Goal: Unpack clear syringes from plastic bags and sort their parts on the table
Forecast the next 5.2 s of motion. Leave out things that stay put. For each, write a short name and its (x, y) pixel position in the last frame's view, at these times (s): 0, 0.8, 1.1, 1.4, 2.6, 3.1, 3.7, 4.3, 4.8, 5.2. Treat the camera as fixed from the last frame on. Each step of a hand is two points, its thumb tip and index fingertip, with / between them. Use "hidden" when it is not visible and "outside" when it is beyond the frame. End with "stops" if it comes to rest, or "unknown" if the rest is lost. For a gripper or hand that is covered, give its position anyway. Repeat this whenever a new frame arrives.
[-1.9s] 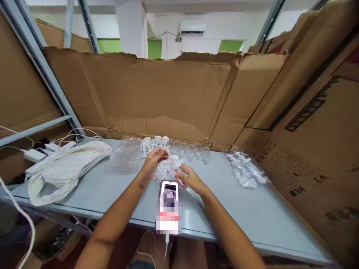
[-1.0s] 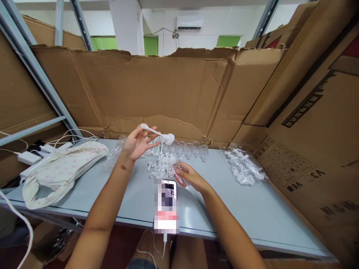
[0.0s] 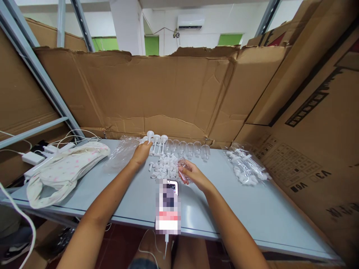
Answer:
clear syringe barrel: (184, 172) (196, 156) (212, 152) (213, 154) (220, 160) stops
clear plastic bag: hidden hidden hidden hidden (242, 160) (243, 160) (242, 150) (182, 158) (174, 162) (178, 152)
clear syringe with white plunger: hidden hidden hidden hidden hidden hidden (238, 147) (178, 156) (172, 158) (173, 153)
bunch of small white nozzles: hidden hidden hidden hidden hidden hidden (246, 159) (225, 157) (206, 155) (190, 153)
left hand: (147, 150)/(154, 147) (148, 152)/(152, 146) (152, 152)/(152, 145) (154, 153)/(153, 148) (154, 157)/(156, 152) (155, 157)/(157, 152) (156, 156)/(158, 152) (152, 149)/(167, 149) (161, 156)/(164, 152) (154, 149)/(158, 146)
right hand: (179, 167)/(179, 168) (193, 160)/(200, 150) (210, 152)/(223, 145) (213, 153)/(221, 150) (235, 166)/(245, 165) (249, 164)/(248, 162) (254, 155)/(252, 152) (199, 158)/(192, 156) (184, 161)/(177, 155) (194, 156)/(197, 142)

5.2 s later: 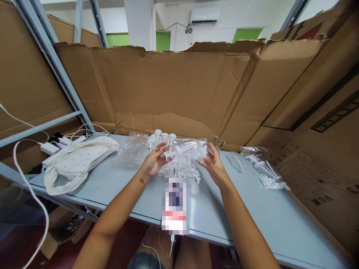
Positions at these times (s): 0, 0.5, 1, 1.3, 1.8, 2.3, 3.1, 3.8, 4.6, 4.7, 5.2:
clear plastic bag: (187, 152) (190, 161) (192, 163) (193, 162) (195, 162) (196, 155) (196, 159) (195, 163) (206, 144) stops
clear syringe with white plunger: (182, 152) (188, 157) (191, 160) (193, 159) (193, 160) (201, 154) (196, 157) (190, 160) (142, 165) (143, 168) (151, 170)
bunch of small white nozzles: (200, 153) (207, 166) (209, 169) (213, 168) (211, 168) (219, 165) (214, 167) (210, 169) (220, 161) stops
left hand: (163, 147)/(166, 144) (169, 153)/(167, 142) (167, 154)/(169, 155) (163, 150)/(162, 151) (170, 161)/(178, 161) (161, 148)/(163, 148) (171, 156)/(172, 154) (176, 168)/(178, 162) (137, 173)/(135, 169) (139, 176)/(137, 171) (146, 176)/(146, 169)
right hand: (204, 157)/(208, 142) (206, 158)/(202, 151) (211, 157)/(205, 153) (215, 156)/(209, 152) (213, 156)/(207, 153) (223, 153)/(217, 149) (217, 156)/(212, 151) (213, 158)/(207, 152) (227, 152)/(224, 149) stops

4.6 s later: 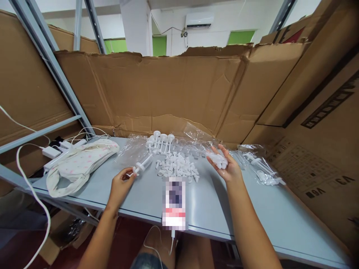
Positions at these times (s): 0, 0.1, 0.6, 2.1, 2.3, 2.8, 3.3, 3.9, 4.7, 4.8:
clear plastic bag: (203, 143) (203, 142) (203, 143) (196, 155) (197, 155) (200, 146) (202, 146) (203, 148) (213, 145) (216, 145)
clear syringe with white plunger: (142, 165) (144, 168) (151, 170) stops
bunch of small white nozzles: (218, 159) (218, 159) (218, 159) (208, 164) (207, 162) (207, 151) (205, 153) (190, 160) (183, 164) (183, 164)
left hand: (137, 173)/(135, 169) (139, 176)/(138, 172) (146, 176)/(147, 169) (176, 151)/(182, 149) (174, 148)/(179, 146) (172, 146)/(179, 143) (175, 149)/(180, 147) (182, 170)/(188, 158) (174, 169)/(177, 165) (174, 169)/(176, 166)
right hand: (224, 150)/(220, 147) (224, 150)/(221, 146) (224, 150)/(220, 147) (215, 153)/(209, 149) (214, 154)/(210, 151) (212, 152)/(211, 150) (218, 151)/(214, 145) (205, 154)/(207, 144) (217, 150)/(217, 142) (220, 150)/(220, 142)

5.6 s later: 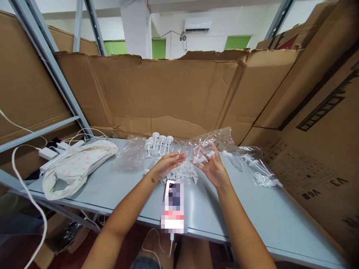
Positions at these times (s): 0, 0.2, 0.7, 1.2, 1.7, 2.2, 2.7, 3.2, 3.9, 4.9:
clear plastic bag: (210, 144) (209, 143) (207, 142) (208, 142) (218, 143) (225, 144) (223, 144) (214, 145) (186, 176) (192, 177)
left hand: (180, 156)/(184, 153) (178, 154)/(182, 152) (180, 160)/(184, 154) (178, 167)/(184, 162) (177, 168)/(182, 164) (173, 175)/(174, 172) (169, 178)/(171, 177) (172, 161)/(176, 156) (172, 147)/(169, 152) (182, 160)/(176, 162)
right hand: (213, 154)/(214, 143) (212, 155)/(213, 143) (206, 156)/(204, 147) (210, 154)/(208, 148) (221, 152)/(222, 146) (225, 152)/(226, 147) (223, 152)/(224, 147) (222, 152)/(221, 147) (191, 171)/(184, 166) (203, 155)/(203, 160)

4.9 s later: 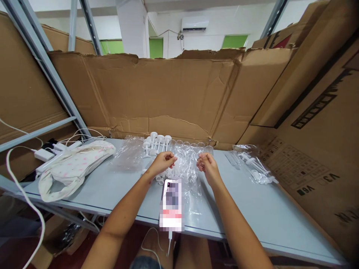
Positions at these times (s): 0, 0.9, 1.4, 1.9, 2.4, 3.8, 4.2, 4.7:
clear plastic bag: (190, 176) (190, 152) (192, 149) (193, 147) (191, 144) (184, 152) (183, 152) (182, 149)
left hand: (179, 159)/(174, 162) (176, 156)/(173, 159) (178, 157)/(175, 158) (174, 155)/(174, 158) (176, 153)/(174, 154) (179, 157)/(177, 154) (174, 159)/(173, 150) (180, 161)/(171, 147)
right hand: (201, 154)/(200, 159) (197, 157)/(198, 162) (203, 154)/(203, 160) (199, 156)/(201, 160) (192, 160)/(192, 162) (190, 160)/(192, 154) (189, 163)/(194, 153) (188, 164)/(196, 149)

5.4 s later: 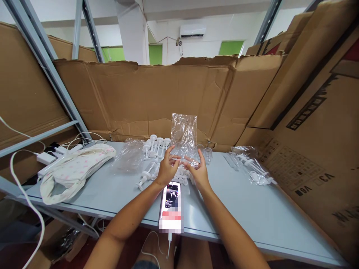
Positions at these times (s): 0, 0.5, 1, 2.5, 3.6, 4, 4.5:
clear plastic bag: (184, 138) (184, 136) (131, 148) (128, 156) stops
clear syringe with white plunger: (147, 175) (147, 175) (147, 175) (153, 172) (198, 157) (195, 161) (196, 162)
left hand: (180, 161)/(174, 146) (172, 151)/(165, 142) (117, 158)/(117, 151) (161, 164)/(164, 153) (182, 164)/(182, 167) (179, 162)/(176, 171) (177, 159)/(175, 172)
right hand: (186, 162)/(199, 150) (193, 158)/(188, 156) (199, 157)/(195, 154) (190, 162)/(190, 155) (192, 162)/(192, 158) (189, 165)/(190, 160) (188, 168)/(191, 159)

